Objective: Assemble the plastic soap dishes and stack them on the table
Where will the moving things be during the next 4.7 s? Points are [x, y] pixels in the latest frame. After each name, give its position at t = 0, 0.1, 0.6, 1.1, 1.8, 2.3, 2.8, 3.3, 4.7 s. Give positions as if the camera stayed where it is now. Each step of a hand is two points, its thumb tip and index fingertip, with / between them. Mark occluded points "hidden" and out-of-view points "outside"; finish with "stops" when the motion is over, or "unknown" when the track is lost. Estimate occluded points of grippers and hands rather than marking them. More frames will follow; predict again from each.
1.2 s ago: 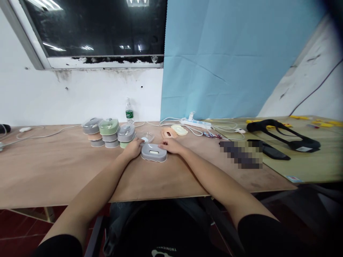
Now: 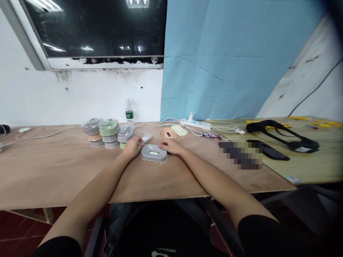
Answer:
clear plastic lid: [146, 138] [145, 137] [146, 138] [152, 139] [154, 140] [154, 136] [154, 138] [154, 146] [158, 150]
left hand: [144, 144]/[142, 143] [144, 144]/[142, 142] [146, 145]/[141, 142] [145, 142]/[146, 137] [149, 146]/[149, 141] [148, 145]/[147, 137] [146, 140]/[143, 129] [148, 142]/[147, 139] [155, 164]/[157, 143]
right hand: [159, 146]/[161, 148] [159, 146]/[161, 148] [159, 146]/[161, 148] [161, 142]/[160, 137] [161, 145]/[161, 142] [164, 136]/[165, 134] [166, 136]/[165, 131] [159, 141]/[159, 143] [161, 141]/[164, 144]

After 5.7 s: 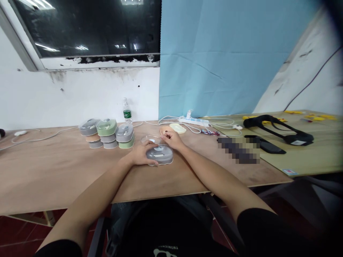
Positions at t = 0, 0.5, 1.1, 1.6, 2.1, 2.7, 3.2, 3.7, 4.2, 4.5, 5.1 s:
grey soap dish: [160, 156] [160, 155] [160, 154] [141, 131] [129, 129] [126, 127] [126, 127] [126, 128] [123, 129] stops
clear plastic lid: [159, 150] [159, 150] [159, 148] [140, 126] [129, 125] [126, 123] stops
cream soap dish tray: [178, 128] [178, 128] [178, 128] [178, 128] [178, 128] [176, 127] [176, 128] [177, 129] [170, 120] [153, 138] [155, 154]
left hand: [157, 165]/[159, 146] [157, 165]/[158, 147] [153, 163]/[158, 143] [140, 141]/[135, 126] [134, 135]/[124, 123] [129, 132]/[121, 122] [127, 131]/[120, 123] [131, 131]/[126, 124] [145, 141]/[145, 133] [147, 142]/[142, 129] [149, 153]/[150, 148]
right hand: [161, 137]/[165, 140] [161, 137]/[165, 141] [164, 132]/[167, 139] [171, 129]/[171, 135] [169, 130]/[171, 136] [178, 129]/[177, 130] [180, 133]/[177, 130] [179, 136]/[178, 134] [173, 127]/[176, 124] [162, 133]/[160, 133] [160, 140]/[162, 141]

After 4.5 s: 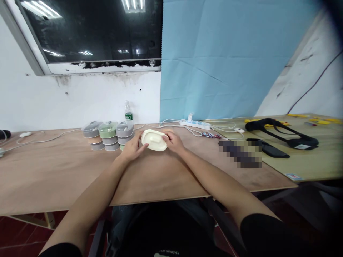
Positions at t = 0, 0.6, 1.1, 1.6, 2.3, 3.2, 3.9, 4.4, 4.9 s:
clear plastic lid: [152, 143] [152, 143] [152, 143] [152, 143] [152, 143] [159, 144] [155, 136] [156, 146] [157, 148]
cream soap dish tray: [154, 141] [156, 157] [156, 157] [156, 157] hidden hidden hidden hidden hidden
peach soap dish: [168, 135] [168, 135] [167, 133] [153, 137] [155, 155] stops
left hand: [148, 144]/[144, 131] [150, 155]/[151, 151] [149, 152]/[148, 146] [144, 140]/[142, 132] [148, 149]/[147, 152] [139, 142]/[138, 132] [146, 141]/[141, 130] [148, 145]/[146, 140] [150, 147]/[149, 144]
right hand: [163, 136]/[162, 136] [161, 143]/[163, 144] [168, 138]/[170, 136] [160, 139]/[159, 133] [159, 150]/[169, 150] [170, 142]/[167, 144] [164, 137]/[165, 133] [161, 140]/[169, 146] [160, 145]/[166, 146]

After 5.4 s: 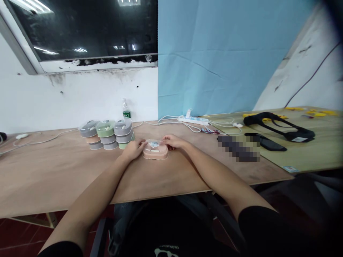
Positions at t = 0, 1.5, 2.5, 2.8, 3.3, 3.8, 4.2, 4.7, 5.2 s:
clear plastic lid: [154, 145] [155, 146] [157, 146] [154, 141] [152, 139] stops
peach soap dish: [155, 152] [157, 153] [160, 153] [155, 147] [153, 146] [152, 145] stops
left hand: [147, 142]/[146, 142] [147, 144]/[148, 145] [153, 155]/[151, 142] [150, 151]/[149, 140] [149, 149]/[150, 138] [148, 150]/[150, 142] [150, 150]/[149, 142] stops
right hand: [159, 142]/[163, 143] [160, 145]/[161, 144] [162, 147]/[159, 144] [158, 141]/[157, 134] [155, 146]/[153, 135] [156, 151]/[153, 135] stops

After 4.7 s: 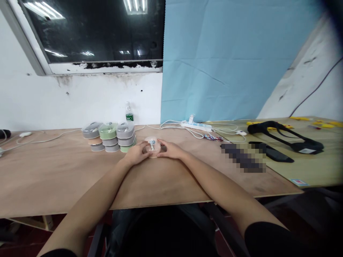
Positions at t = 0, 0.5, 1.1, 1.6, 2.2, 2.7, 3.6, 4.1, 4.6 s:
clear plastic lid: [153, 143] [152, 142] [147, 140] [143, 139] stops
peach soap dish: [153, 148] [153, 148] [148, 145] [145, 143] stops
left hand: [151, 153]/[151, 144] [152, 153]/[150, 143] [148, 152]/[150, 142] [148, 151]/[147, 142] [153, 159]/[154, 153] [153, 160]/[154, 153] [152, 157]/[153, 149] stops
right hand: [158, 157]/[156, 138] [159, 155]/[157, 139] [159, 155]/[156, 143] [159, 154]/[156, 145] [158, 154]/[156, 146] [160, 154]/[157, 149] [166, 151]/[163, 148] stops

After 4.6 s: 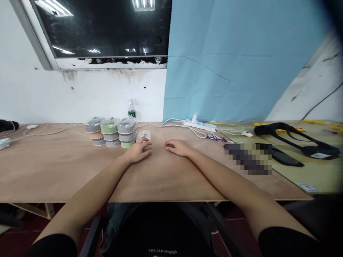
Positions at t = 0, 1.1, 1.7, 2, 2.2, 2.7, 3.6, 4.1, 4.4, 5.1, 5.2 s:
clear plastic lid: [144, 135] [144, 135] [144, 136] [145, 136] [145, 136] [145, 137] [145, 137] [145, 135] [144, 133] [158, 151] [160, 148]
left hand: [151, 152]/[152, 145] [151, 150]/[152, 144] [149, 148]/[147, 137] [145, 146]/[146, 138] [144, 145]/[147, 139] [146, 145]/[146, 138] [145, 145]/[145, 137] [144, 140]/[143, 134] [143, 136]/[142, 130] [147, 140]/[148, 140] [147, 143]/[146, 139]

